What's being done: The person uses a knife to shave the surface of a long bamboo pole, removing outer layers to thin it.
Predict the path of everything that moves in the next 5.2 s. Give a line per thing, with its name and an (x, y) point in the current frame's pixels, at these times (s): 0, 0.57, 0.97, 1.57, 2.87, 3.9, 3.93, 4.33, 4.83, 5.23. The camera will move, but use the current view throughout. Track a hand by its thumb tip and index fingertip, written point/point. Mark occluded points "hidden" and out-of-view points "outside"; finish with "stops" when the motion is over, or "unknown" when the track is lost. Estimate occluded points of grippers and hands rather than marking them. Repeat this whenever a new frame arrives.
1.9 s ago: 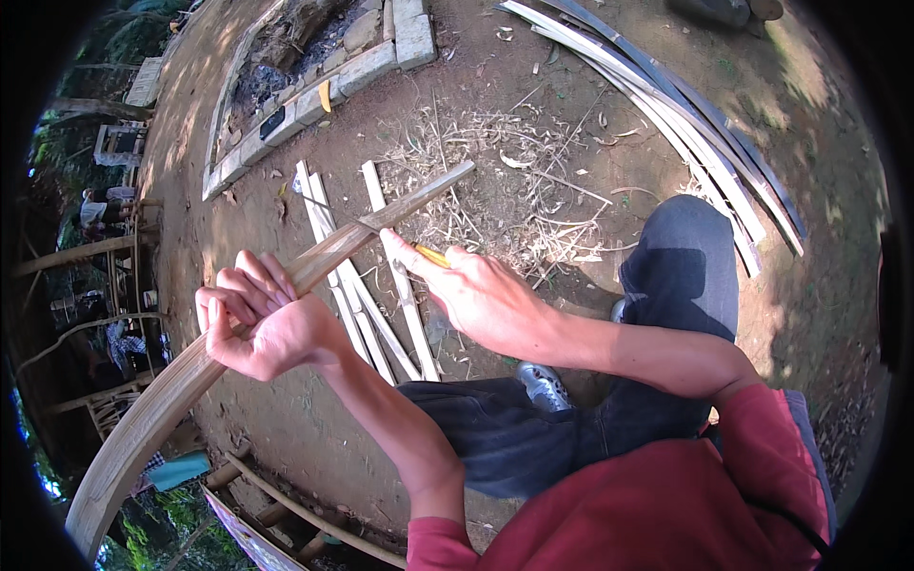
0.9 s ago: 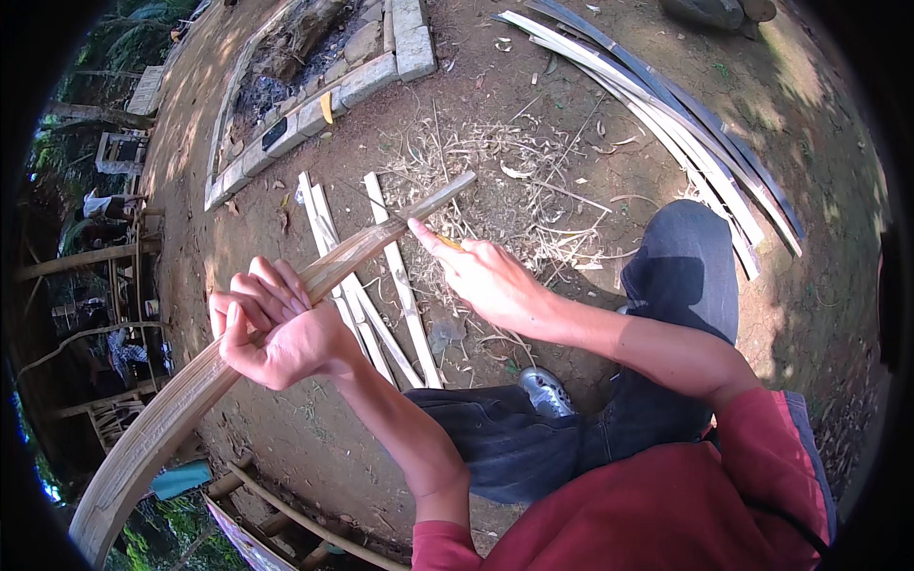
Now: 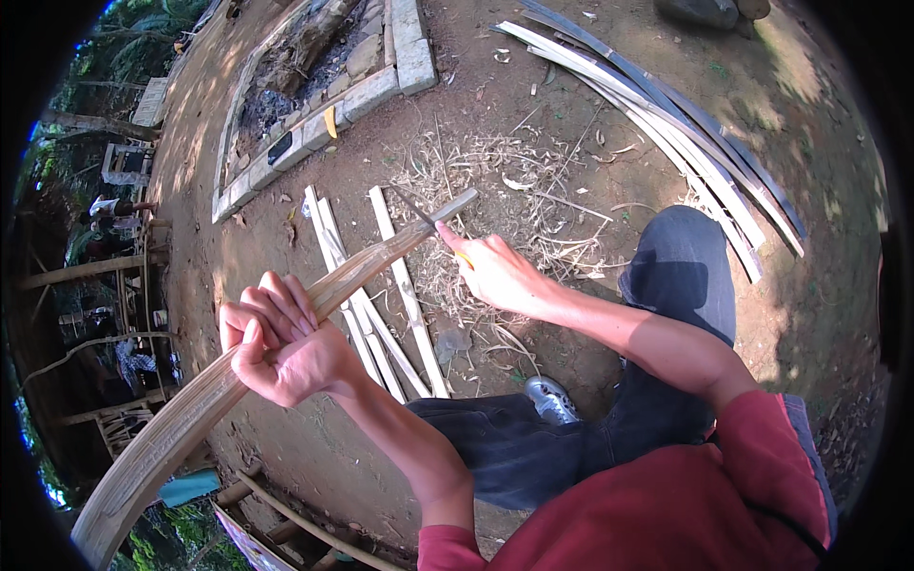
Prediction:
yellow-handled knife: (437, 228) (413, 242) (428, 226) (407, 243) (412, 238) (405, 257) (406, 257) (406, 249) (436, 237) (437, 234)
left hand: (245, 323)/(261, 341) (245, 339)/(259, 352) (252, 331)/(266, 342) (254, 334)/(264, 345) (231, 338)/(246, 351) (233, 347)/(249, 360) stops
right hand: (466, 265)/(441, 221) (452, 285)/(421, 238) (464, 266)/(433, 223) (451, 289)/(418, 238) (442, 275)/(414, 231) (445, 302)/(416, 255) (446, 302)/(417, 254) (446, 286)/(418, 241) (462, 276)/(440, 234) (463, 274)/(437, 231)

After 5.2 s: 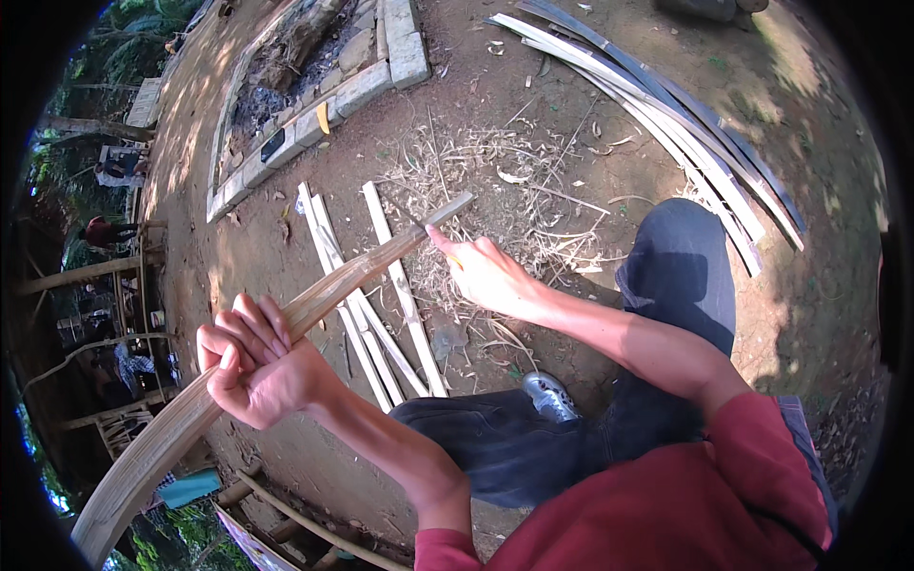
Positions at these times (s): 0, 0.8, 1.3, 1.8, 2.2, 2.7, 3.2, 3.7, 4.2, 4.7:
long split bamboo pole: (307, 307) (300, 311) (302, 314) (301, 314) (299, 314) (302, 308) (303, 309) (295, 313) (292, 312) (285, 324)
yellow-handled knife: (431, 231) (399, 252) (392, 264) (426, 240) (398, 256) (408, 247) (418, 235) (417, 241) (419, 239) (397, 252)
right hand: (459, 271)/(431, 228) (437, 296)/(407, 248) (448, 297)/(413, 252) (465, 280)/(431, 241) (436, 301)/(408, 254) (445, 281)/(419, 238) (446, 274)/(422, 235) (448, 273)/(425, 235) (445, 275)/(422, 239) (436, 285)/(406, 250)

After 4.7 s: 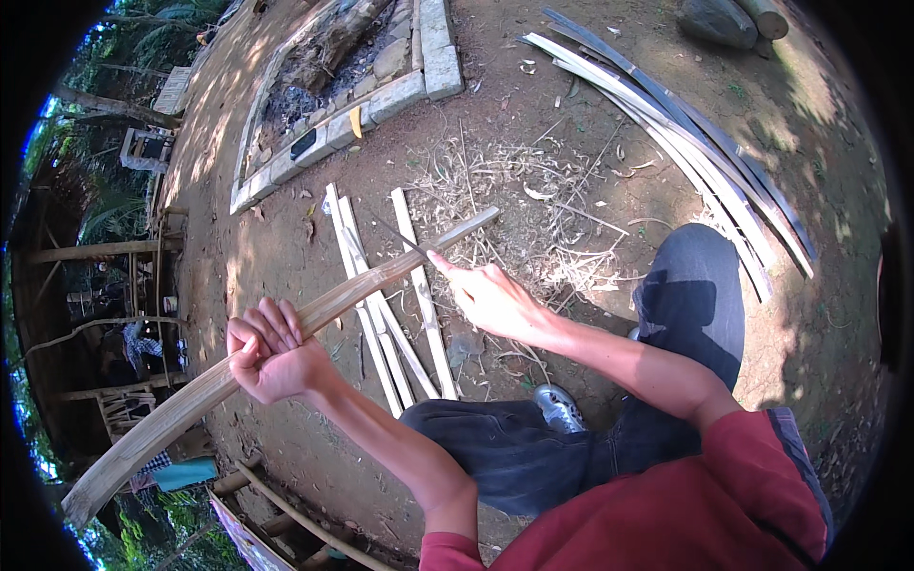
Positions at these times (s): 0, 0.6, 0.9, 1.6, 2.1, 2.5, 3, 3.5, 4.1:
long split bamboo pole: (320, 310) (334, 305) (335, 302) (339, 306) (344, 302) (341, 293) (333, 298) (334, 311) (340, 302)
yellow-handled knife: (428, 254) (440, 254) (451, 243) (451, 254) (424, 273) (456, 250) (453, 247) (424, 279) (470, 247)
left hand: (246, 337)/(258, 354) (256, 339)/(261, 353) (259, 339)/(262, 354) (261, 346)/(260, 361) (239, 360)/(239, 366) (238, 348)/(238, 360) (245, 343)/(247, 356) (246, 359)/(241, 371) (242, 342)/(239, 363)
right hand: (464, 289)/(437, 253) (475, 293)/(448, 251) (480, 279)/(458, 240) (476, 289)/(454, 249) (452, 325)/(424, 273) (485, 293)/(460, 251) (479, 284)/(461, 249) (462, 329)/(431, 283) (492, 291)/(472, 252)

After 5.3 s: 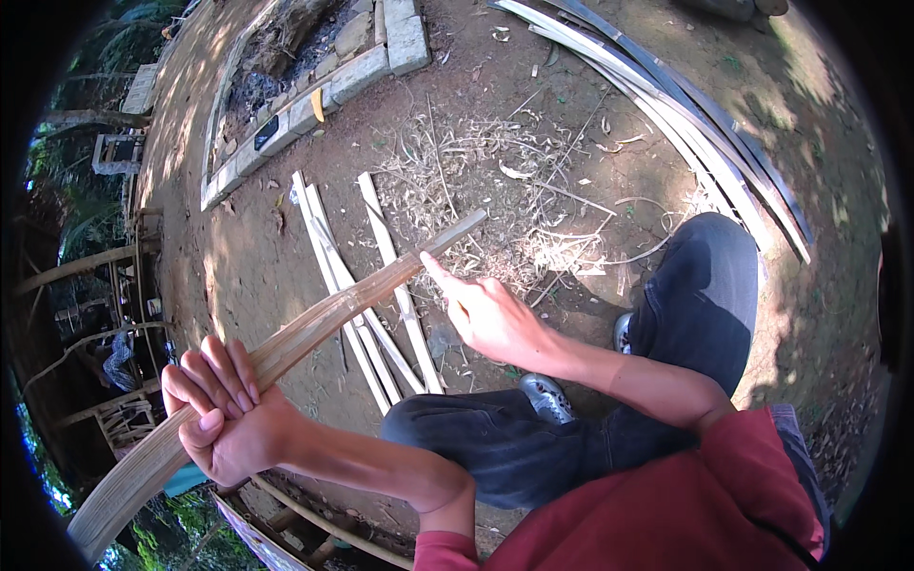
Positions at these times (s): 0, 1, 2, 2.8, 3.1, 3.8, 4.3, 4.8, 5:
yellow-handled knife: (427, 258) (413, 271) (414, 273) (446, 249) (410, 280) (422, 272) (449, 249) (444, 250) (413, 278)
left hand: (208, 414)/(205, 417) (211, 419)/(207, 420) (210, 416)/(204, 417) (216, 411)/(209, 414) (215, 414)/(208, 419) (219, 423)/(206, 420) (218, 416)/(209, 417) (219, 421)/(209, 419) (224, 425)/(213, 423)
right hand: (458, 309)/(434, 250) (452, 319)/(423, 266) (453, 318)/(426, 266) (473, 293)/(451, 242) (460, 315)/(432, 271) (466, 310)/(439, 260) (481, 291)/(453, 241) (476, 294)/(449, 246) (452, 319)/(426, 269)

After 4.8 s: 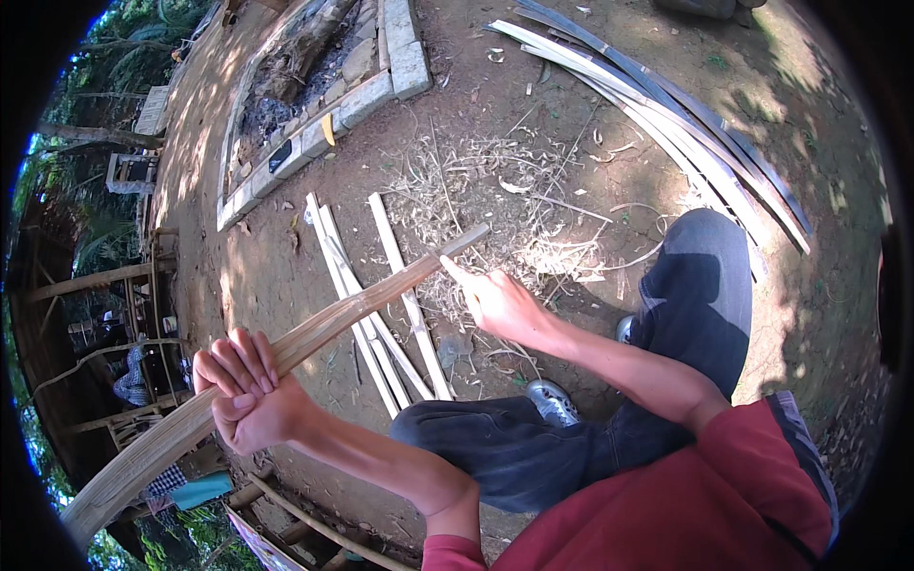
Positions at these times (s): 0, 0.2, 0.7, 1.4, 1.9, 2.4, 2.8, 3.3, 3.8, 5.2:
yellow-handled knife: (446, 260) (416, 285) (413, 288) (467, 260) (432, 272) (422, 276) (452, 262) (430, 272) (425, 279) (406, 287)
right hand: (476, 300)/(450, 256) (453, 322)/(428, 277) (455, 323)/(422, 281) (490, 295)/(465, 258) (469, 309)/(453, 271) (452, 320)/(434, 290) (474, 302)/(454, 260) (461, 314)/(438, 271) (466, 309)/(445, 269) (440, 330)/(413, 289)

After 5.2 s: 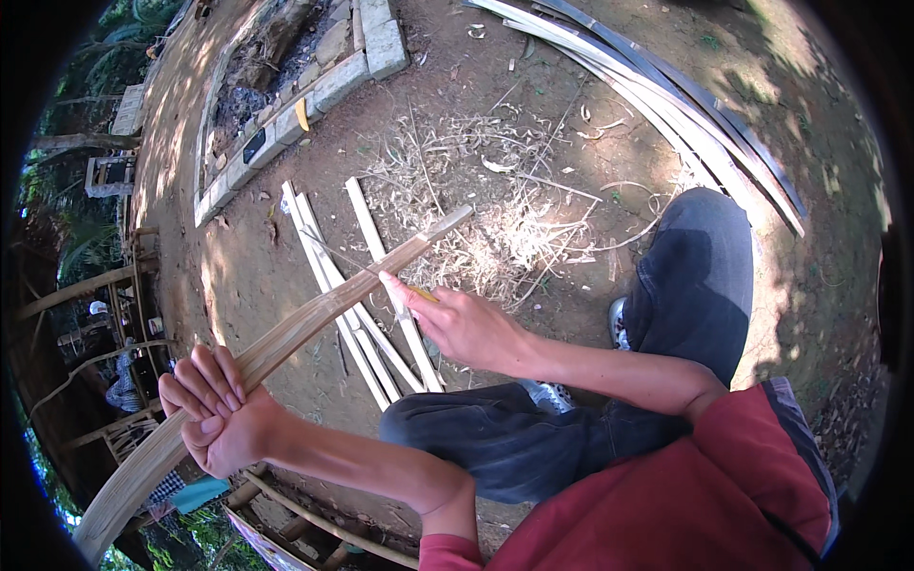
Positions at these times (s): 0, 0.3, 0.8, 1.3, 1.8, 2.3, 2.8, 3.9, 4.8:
long split bamboo pole: (271, 348) (268, 342) (262, 357) (271, 362) (278, 357) (286, 352) (290, 357) (258, 350) (234, 301)
yellow-handled knife: (387, 277) (418, 252) (401, 281) (390, 297) (410, 271) (398, 276) (435, 255) (483, 247) (434, 248)
left hand: (207, 422)/(198, 420) (202, 413)/(194, 414) (201, 413)/(202, 416) (211, 425)/(207, 427) (211, 427)/(206, 430) (220, 429)/(214, 434) (216, 420)/(211, 425) (202, 405)/(194, 405) (182, 331)/(172, 328)
right hand: (425, 321)/(394, 279) (448, 289)/(429, 251) (434, 313)/(401, 281) (433, 331)/(397, 290) (458, 309)/(412, 267) (450, 315)/(404, 277) (458, 287)/(440, 252) (496, 283)/(486, 259) (458, 277)/(463, 261)

